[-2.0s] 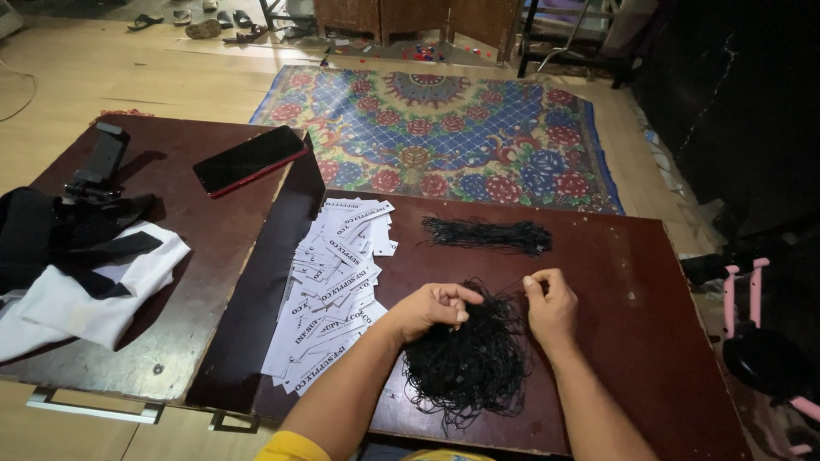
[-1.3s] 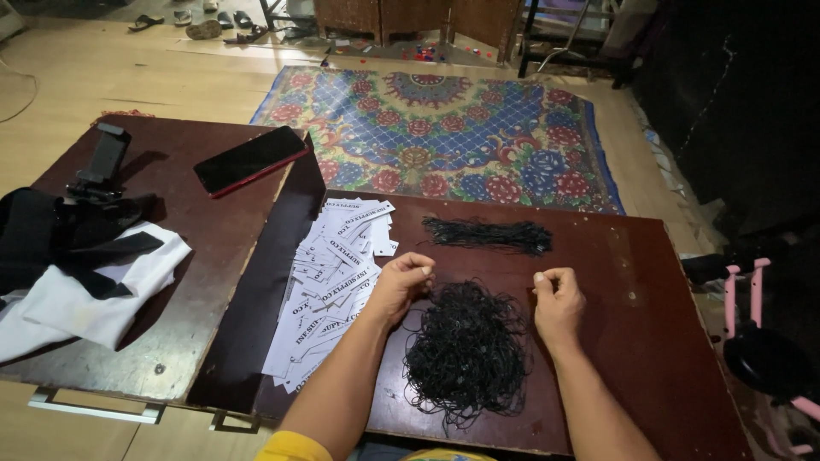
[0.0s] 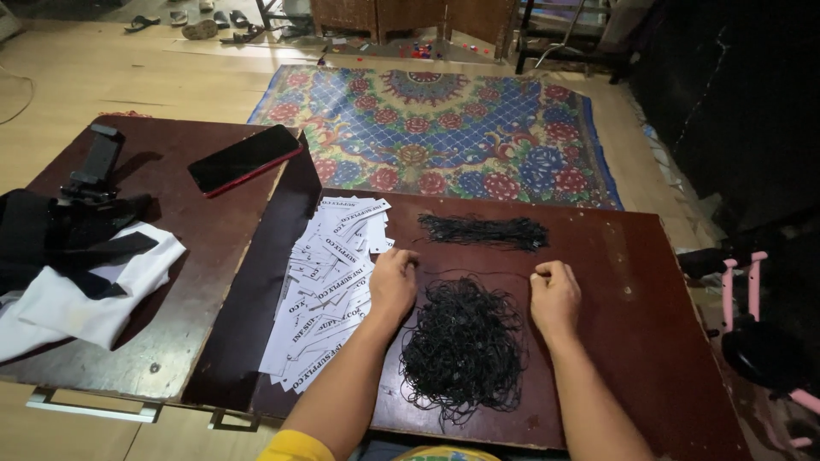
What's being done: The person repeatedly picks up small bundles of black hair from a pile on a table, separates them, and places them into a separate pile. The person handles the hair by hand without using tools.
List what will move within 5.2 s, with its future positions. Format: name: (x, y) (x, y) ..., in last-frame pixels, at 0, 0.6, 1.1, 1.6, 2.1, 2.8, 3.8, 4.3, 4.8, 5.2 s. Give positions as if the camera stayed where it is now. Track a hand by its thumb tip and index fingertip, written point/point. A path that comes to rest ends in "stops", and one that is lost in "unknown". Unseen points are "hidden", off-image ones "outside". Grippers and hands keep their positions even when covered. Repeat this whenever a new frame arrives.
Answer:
thin black strand: (474, 271) (477, 271) (474, 253) hidden hidden hidden hidden hidden hidden hidden
left hand: (410, 266)/(417, 259) (423, 284)/(429, 272) (448, 278)/(428, 254) (466, 297)/(455, 266) (470, 295)/(453, 261) (467, 290)/(451, 257) (453, 285)/(445, 260) (440, 269)/(438, 253) (449, 280)/(446, 264) (446, 275)/(444, 269)
right hand: (537, 277)/(540, 271) (541, 285)/(533, 279) (518, 280)/(532, 261) (498, 290)/(504, 269) (492, 292)/(503, 264) (502, 287)/(510, 266) (505, 290)/(509, 273) (506, 289)/(508, 273) (507, 288)/(507, 272) (485, 298)/(478, 287)

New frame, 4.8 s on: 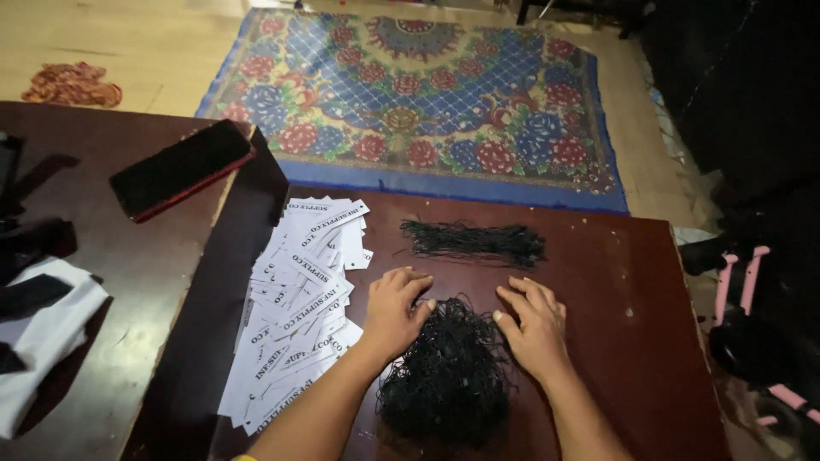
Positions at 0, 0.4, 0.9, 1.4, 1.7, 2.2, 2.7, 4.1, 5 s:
left hand: (434, 304)/(431, 284) (430, 297)/(429, 289) (428, 302)/(431, 293) (424, 298)/(427, 291) (424, 296)/(422, 291) (432, 275)/(433, 265) (431, 306)/(434, 291) (441, 333)/(435, 326) (472, 354)/(471, 348)
right hand: (498, 313)/(498, 292) (474, 331)/(466, 318) (476, 338)/(468, 325) (475, 342)/(474, 344) (485, 331)/(481, 334) (502, 292)/(496, 289) (492, 327)/(483, 323) (477, 343)/(477, 338) (484, 342)/(488, 346)

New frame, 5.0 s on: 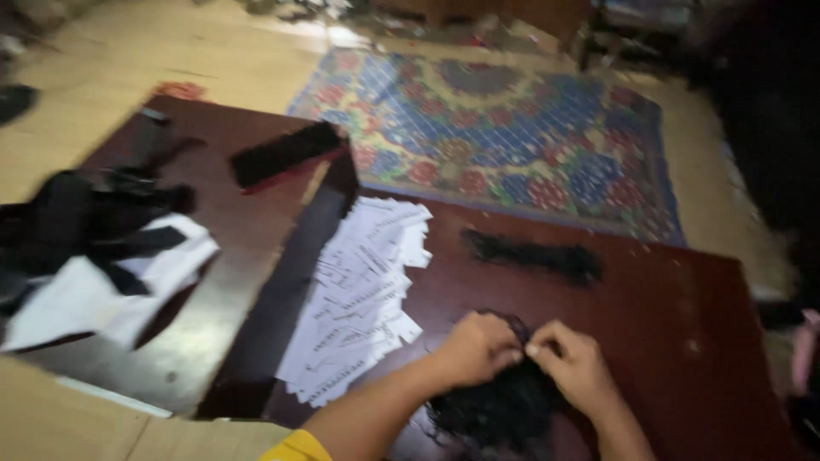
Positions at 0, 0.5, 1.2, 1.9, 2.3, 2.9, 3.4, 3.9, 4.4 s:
left hand: (521, 355)/(520, 350) (503, 351)/(503, 350) (517, 368)/(519, 343) (513, 349)/(509, 343) (521, 366)/(531, 335) (515, 342)/(510, 342) (519, 361)/(522, 337) (520, 355)/(512, 342) (518, 351)/(508, 348)
right hand: (533, 348)/(536, 353) (550, 335)/(544, 333) (528, 346)/(527, 341) (534, 344)/(533, 343) (528, 345)/(529, 346) (533, 342)/(532, 342) (520, 347)/(524, 337) (522, 345)/(524, 337) (524, 343)/(526, 347)

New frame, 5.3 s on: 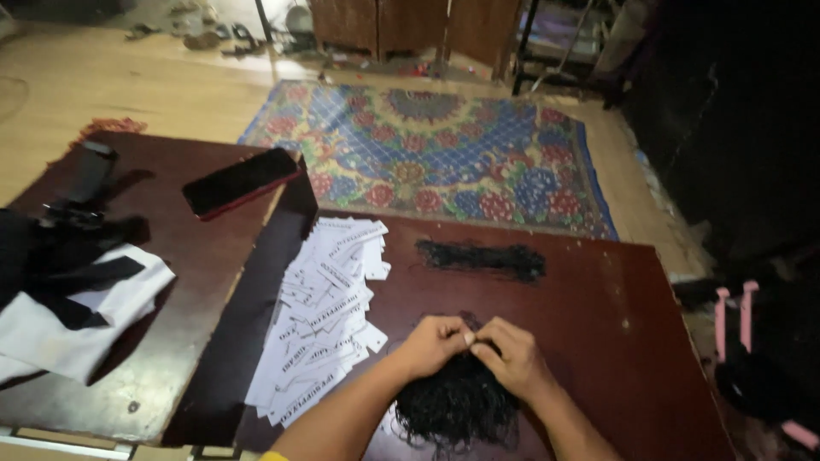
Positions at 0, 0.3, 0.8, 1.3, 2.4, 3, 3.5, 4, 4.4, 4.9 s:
thin black strand: hidden hidden (503, 328) (500, 322) (483, 299) (480, 294) (477, 294) (480, 283) (480, 282) hidden
left hand: (473, 338)/(469, 346) (473, 340)/(470, 346) (472, 351)/(467, 351) (460, 345)/(461, 348) (435, 299)/(433, 298) (414, 288)/(415, 276) (429, 303)/(427, 278) (444, 308)/(429, 280) (451, 307)/(445, 279) (452, 306)/(448, 280)
right hand: (474, 342)/(477, 344) (492, 327)/(489, 331) (537, 305)/(535, 297) (543, 302)/(544, 298) (538, 306)/(539, 299) (548, 308)/(546, 299) (524, 316)/(524, 305) (523, 314)/(534, 294) (506, 319)/(508, 297) (509, 314)/(513, 294)

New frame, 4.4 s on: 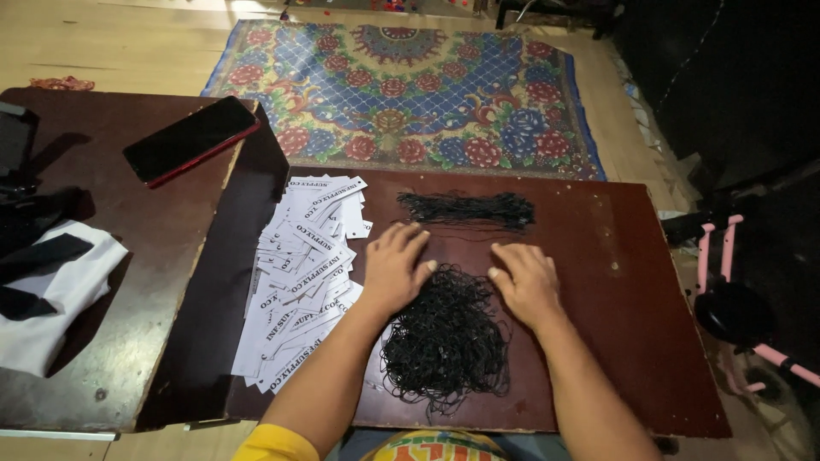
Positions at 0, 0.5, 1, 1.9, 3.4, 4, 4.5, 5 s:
thin black strand: hidden hidden hidden hidden (495, 282) (486, 277) (465, 257) (461, 256)
left hand: (435, 262)/(428, 234) (436, 261)/(431, 235) (457, 308)/(459, 290) (469, 317)/(466, 265) (465, 304)/(466, 302) (451, 287)/(449, 291) (413, 258)/(402, 260) (383, 249)/(391, 247)
right hand: (492, 271)/(494, 248) (496, 265)/(499, 244) (479, 297)/(483, 297) (485, 299)/(491, 292) (532, 251)/(529, 252) (523, 256)/(520, 254) (524, 259)/(525, 255) (539, 259)/(536, 249)

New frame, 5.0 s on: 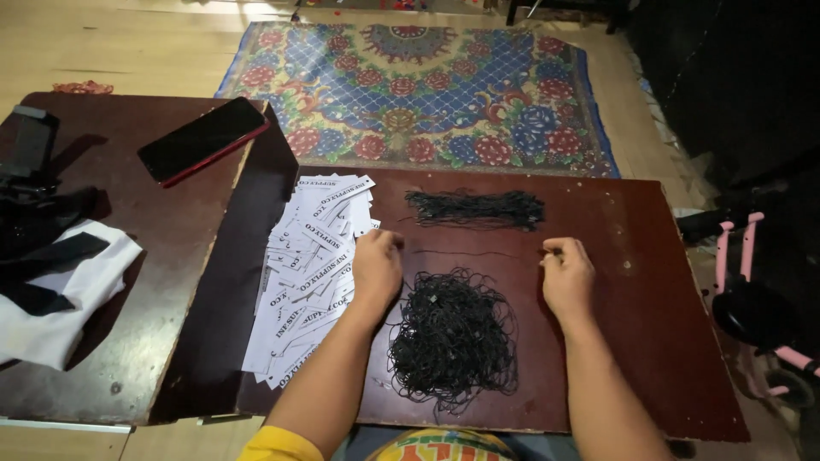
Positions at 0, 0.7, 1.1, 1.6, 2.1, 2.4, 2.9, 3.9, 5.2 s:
thin black strand: (471, 254) (471, 248) (466, 230) (465, 232) (466, 229) hidden hidden hidden hidden
left hand: (393, 247)/(401, 245) (421, 268)/(416, 247) (439, 259)/(416, 234) (440, 256)/(418, 231) (437, 258)/(416, 231) (444, 269)/(431, 262) (429, 294)/(424, 282) (445, 298)/(437, 291) (464, 300)/(463, 296)
right hand: (551, 257)/(547, 247) (526, 264)/(528, 255) (508, 261)/(528, 239) (507, 261)/(527, 236) (515, 261)/(532, 232) (480, 299)/(481, 288) (486, 288)/(487, 288) (490, 287)/(486, 286) (470, 299)/(472, 295)

